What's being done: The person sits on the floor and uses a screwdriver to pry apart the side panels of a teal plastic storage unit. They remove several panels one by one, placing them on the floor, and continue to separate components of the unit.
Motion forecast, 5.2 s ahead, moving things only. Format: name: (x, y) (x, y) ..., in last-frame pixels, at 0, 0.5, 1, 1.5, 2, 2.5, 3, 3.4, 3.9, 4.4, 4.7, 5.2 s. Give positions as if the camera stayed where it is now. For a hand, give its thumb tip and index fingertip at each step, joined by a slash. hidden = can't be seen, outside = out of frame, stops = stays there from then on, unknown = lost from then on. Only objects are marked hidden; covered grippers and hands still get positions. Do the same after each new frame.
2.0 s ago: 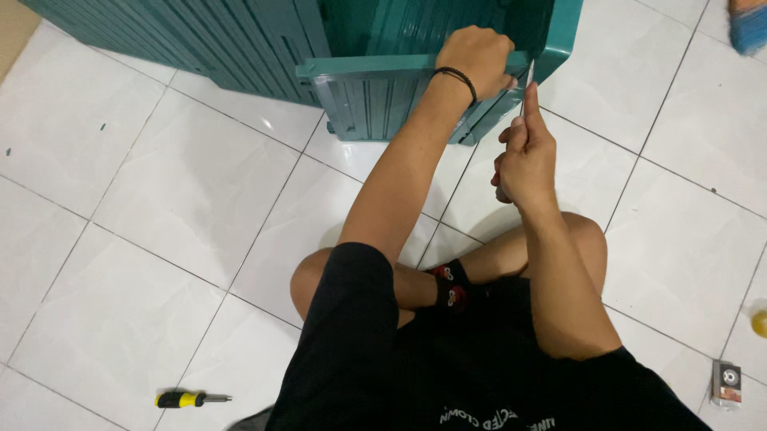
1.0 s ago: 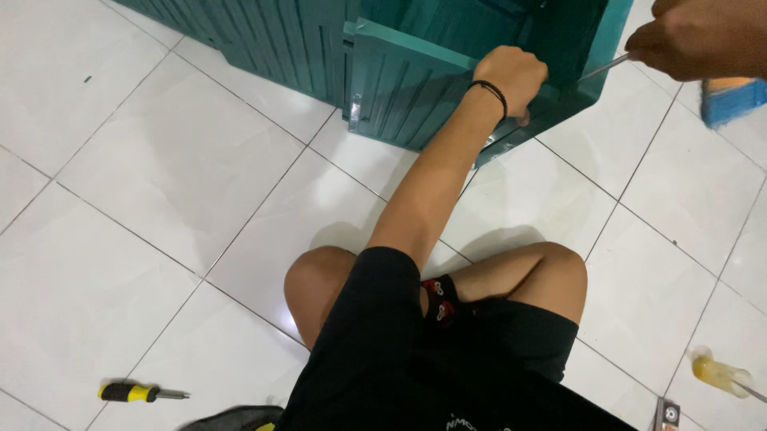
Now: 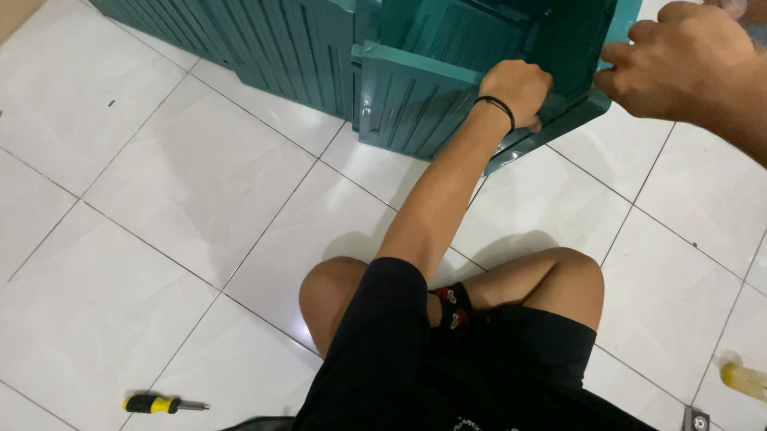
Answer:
green-handled screwdriver: (609, 74) (625, 113) (580, 166) (467, 214) (434, 264) (420, 272) (431, 260) (437, 249) (428, 248) (449, 270) stops
small teal ribbed side panel: (425, 103) (412, 112) (398, 129) (343, 215) (223, 273) (152, 306) (176, 275) (181, 279) (163, 302) stops
teal plastic storage unit: (366, 42) (366, 42) (366, 42) (366, 42) (366, 42) (366, 42) (366, 42) (366, 42) (366, 42) (374, 34) (377, 29) (346, 45)
left hand: (534, 127)/(533, 96) (513, 123)/(520, 88) (484, 156)/(491, 131) (361, 249)/(373, 248) (187, 334)/(177, 330) (158, 387)/(158, 375) (218, 338)/(236, 345) (237, 317)/(254, 332) (323, 191)/(308, 182) (370, 54)/(362, 11) (396, 71)/(377, 49) (501, 177)/(476, 131)
right hand: (640, 74)/(629, 74) (633, 98)/(630, 86) (562, 154)/(564, 150) (464, 206)/(459, 208) (436, 235)/(435, 241) (428, 239)/(425, 243) (436, 239)/(436, 239) (434, 238)/(438, 232) (421, 243)/(432, 227) (498, 161)/(553, 139) (499, 153)/(532, 134) (444, 178)/(473, 162)

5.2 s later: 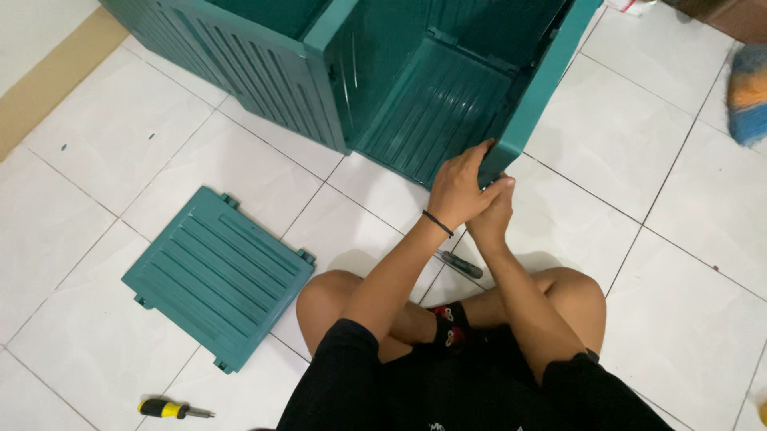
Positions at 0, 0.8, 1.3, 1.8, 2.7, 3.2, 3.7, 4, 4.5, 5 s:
green-handled screwdriver: (455, 261) (455, 261) (455, 261) (455, 261) (512, 245) (482, 283) (527, 258) (638, 238) (703, 180) (706, 167)
teal plastic storage unit: (378, 69) (384, 83) (373, 84) (395, 101) (409, 110) (420, 113) (428, 114) (436, 110) (405, 104) (407, 99)
left hand: (510, 178)/(488, 139) (386, 218)/(372, 185) (391, 223)/(377, 196) (407, 231)/(389, 204) (360, 187)/(324, 157) (323, 84)/(287, 41) (337, 90)/(327, 48) (407, 116)/(402, 77) (443, 139)/(438, 87) (468, 129)/(439, 98)
right hand: (463, 185)/(491, 171) (489, 183)/(494, 170) (488, 194)/(492, 184) (475, 220)/(480, 207) (506, 237)/(516, 232) (452, 230)/(507, 211) (484, 208)/(538, 196) (573, 204)/(610, 193) (642, 173)/(652, 173) (652, 163)/(668, 161)

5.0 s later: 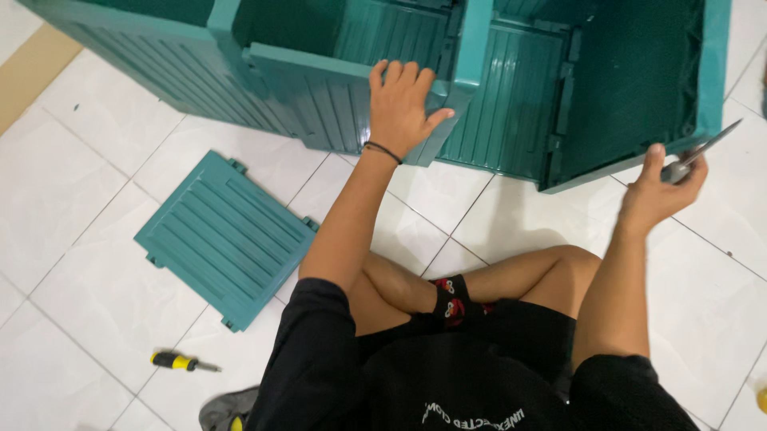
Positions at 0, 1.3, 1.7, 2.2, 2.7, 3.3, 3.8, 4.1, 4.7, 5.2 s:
green-handled screwdriver: (692, 157) (545, 181) (567, 149) (564, 145) (566, 147) (566, 153) (570, 152) (572, 157) (553, 176) (537, 192)
teal plastic storage unit: (401, 78) (451, 64) stops
left hand: (458, 110)/(430, 77) (497, 195)/(503, 197) (498, 198)/(503, 199) (498, 197)/(503, 199) (497, 196)/(503, 199) (496, 197)/(504, 198) (499, 197)/(506, 198) (500, 198)/(508, 199) (502, 201)/(507, 203) (498, 193)/(504, 193)
right hand: (658, 155)/(676, 153) (529, 207)/(543, 196) (567, 177)/(569, 184) (564, 164)/(574, 171) (565, 164)/(571, 175) (574, 167)/(579, 170) (577, 167)/(583, 169) (580, 169)/(585, 170) (538, 172)/(545, 170) (536, 207)/(548, 200)

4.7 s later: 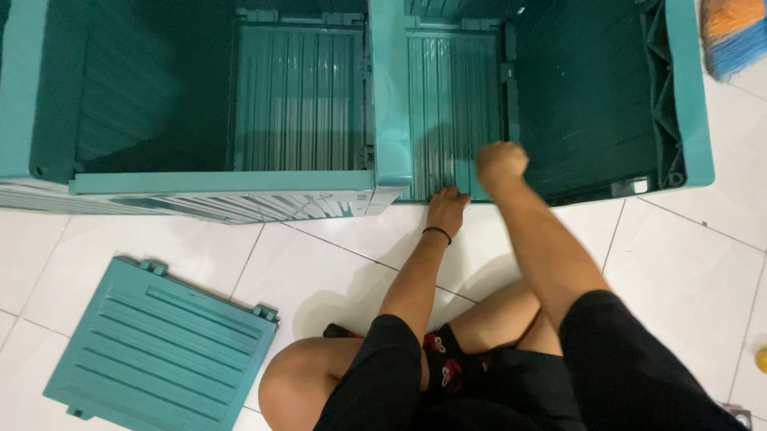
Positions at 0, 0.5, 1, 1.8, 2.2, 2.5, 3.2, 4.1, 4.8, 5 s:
green-handled screwdriver: (508, 182) (497, 204) (460, 233) (517, 227) (506, 279) stops
small teal ribbed side panel: (162, 351) (162, 351) (162, 351) (162, 351) (162, 351) (162, 351) (162, 351) (162, 351) (116, 415) outside
teal plastic storage unit: (366, 108) (366, 108) (319, 92) (282, 322) (232, 343) (224, 313) outside (210, 400) (164, 409) outside
left hand: (461, 205)/(466, 205) (454, 199)/(460, 196) (427, 204)/(434, 203) (477, 285)/(433, 229) (458, 269)/(431, 236) (420, 317)/(394, 282) (332, 383)/(286, 351) (132, 407)/(44, 420) outside outside
right hand: (490, 172)/(496, 167) (499, 212)/(509, 201) (467, 247)/(468, 230) (521, 220)/(525, 206) (507, 119)/(522, 87) (483, 149)/(462, 92) (418, 269)/(435, 211) (397, 264)/(406, 222) (377, 297)/(387, 267) (330, 340)/(345, 306)

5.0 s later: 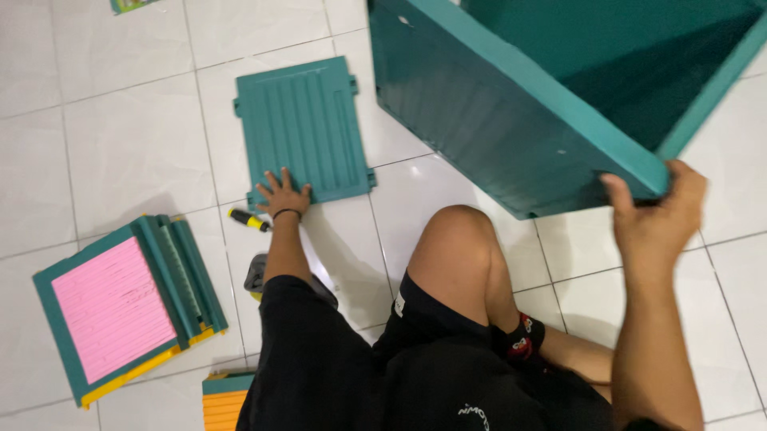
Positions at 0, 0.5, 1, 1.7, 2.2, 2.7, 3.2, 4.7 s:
small teal ribbed side panel: (303, 134) (330, 136) stops
teal plastic storage unit: (557, 90) (507, 66) (498, 61) (520, 59) (540, 69) (485, 79) (535, 50) (568, 81)
left hand: (309, 187)/(283, 169) (470, 172)/(464, 134) (569, 145)/(554, 133) (560, 151)/(546, 139) (538, 154)/(523, 147) (509, 177)/(502, 171) (549, 149)/(543, 134) (762, 152)/(716, 145)
right hand: (606, 192)/(661, 177) (575, 171)/(575, 133) (573, 99)/(574, 108) (615, 134)/(624, 113) (515, 192)/(556, 165) (513, 147)/(567, 114) (536, 207)/(551, 188) (555, 217)/(560, 216)

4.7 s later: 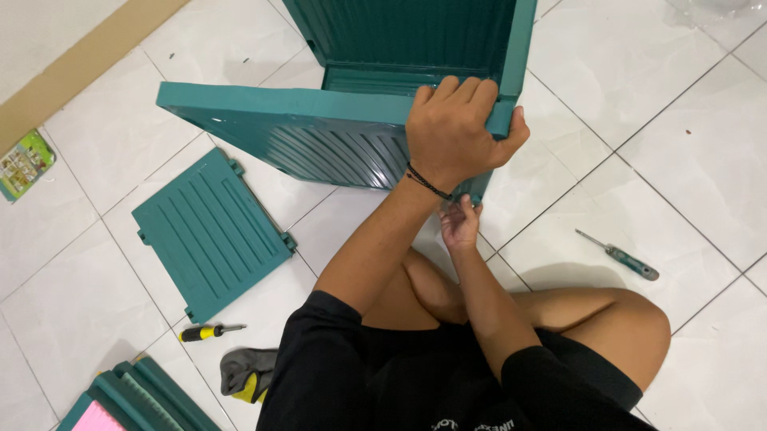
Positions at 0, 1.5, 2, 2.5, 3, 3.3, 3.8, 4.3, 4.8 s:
teal plastic storage unit: (389, 90) (390, 95) (384, 90) (402, 84) (418, 101) (423, 108) (416, 111) (410, 108) (411, 84)
left hand: (519, 105)/(485, 114) (495, 49)/(484, 55) (563, 57)/outside (532, 67)/(540, 24) (458, 23)/outside (431, 37)/(467, 4) (350, 110)/(365, 33) (294, 124)/(284, 51) (282, 95)/(269, 38)
right hand: (465, 197)/(473, 192) (531, 190)/(526, 188) (528, 193)/(520, 189) (534, 195)/(526, 192) (556, 185)/(549, 180) (573, 190)/(571, 180) (584, 181)/(585, 170) (574, 151)/(594, 140) (560, 103)/(595, 79)

